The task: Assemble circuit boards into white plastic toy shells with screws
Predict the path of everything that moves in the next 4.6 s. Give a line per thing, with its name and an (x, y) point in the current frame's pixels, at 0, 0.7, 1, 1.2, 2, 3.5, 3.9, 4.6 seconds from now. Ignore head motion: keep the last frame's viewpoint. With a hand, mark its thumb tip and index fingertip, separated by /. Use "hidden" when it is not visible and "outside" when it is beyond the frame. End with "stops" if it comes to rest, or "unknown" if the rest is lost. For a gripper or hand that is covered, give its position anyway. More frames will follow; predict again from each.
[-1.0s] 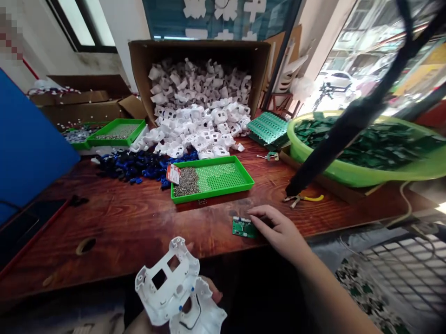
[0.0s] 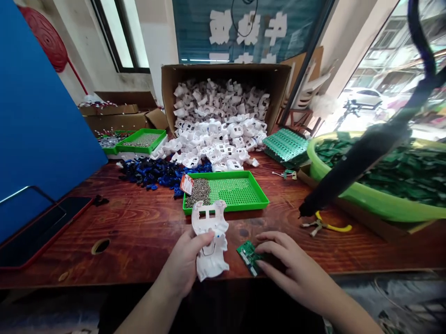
white plastic toy shell: (210, 238) (209, 242) (207, 248) (204, 246) (207, 254) (209, 239) (200, 238) (212, 260)
wide green circuit board: (250, 257) (252, 233) (209, 224) (206, 225) (207, 234) (204, 221) (196, 219) (209, 233)
round blue plastic button: hidden hidden hidden hidden hidden hidden (142, 193) (219, 273)
left hand: (214, 231)/(217, 221) (217, 242)/(215, 222) (218, 244)/(217, 222) (207, 231)/(215, 217) (210, 238)/(212, 228) (208, 243)/(210, 215) (198, 241)/(201, 216) (217, 283)/(217, 231)
right hand: (264, 263)/(256, 254) (264, 254)/(256, 246) (221, 237)/(216, 233) (218, 236)/(212, 233) (217, 233)/(217, 226) (149, 190)/(152, 186) (145, 196)/(144, 192) (224, 275)/(217, 267)

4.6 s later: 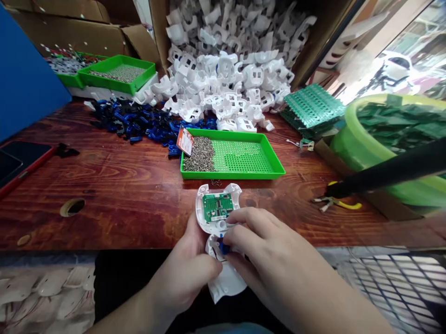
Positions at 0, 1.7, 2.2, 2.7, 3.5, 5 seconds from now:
white plastic toy shell: (220, 237) (235, 213) (243, 213) stops
wide green circuit board: (217, 206) (231, 193) (239, 196) stops
round blue plastic button: (222, 245) (233, 220) (241, 220) (237, 222) stops
narrow green circuit board with wires: hidden hidden (327, 152) (319, 303) (250, 296) (257, 272)
left hand: (229, 267)/(225, 203) (230, 211)/(209, 185) (232, 216)/(207, 186) (271, 329)/(290, 293) (226, 306)/(258, 297) (237, 290)/(254, 283)

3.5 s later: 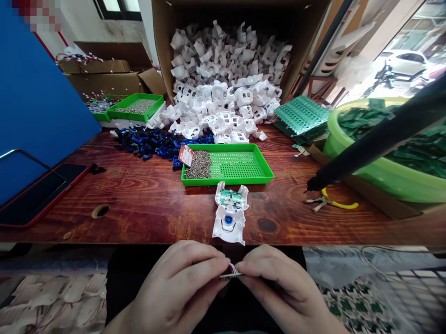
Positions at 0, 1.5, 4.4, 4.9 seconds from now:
narrow green circuit board with wires: (232, 274) (241, 258) hidden (244, 285)
dark blue plastic piece: hidden hidden (139, 204) (229, 289)
left hand: (211, 279)/(231, 265) (221, 268)/(232, 260) (143, 206)/(145, 205) (231, 296)/(241, 287)
right hand: (248, 280)/(238, 272) (249, 265)/(250, 269) unknown

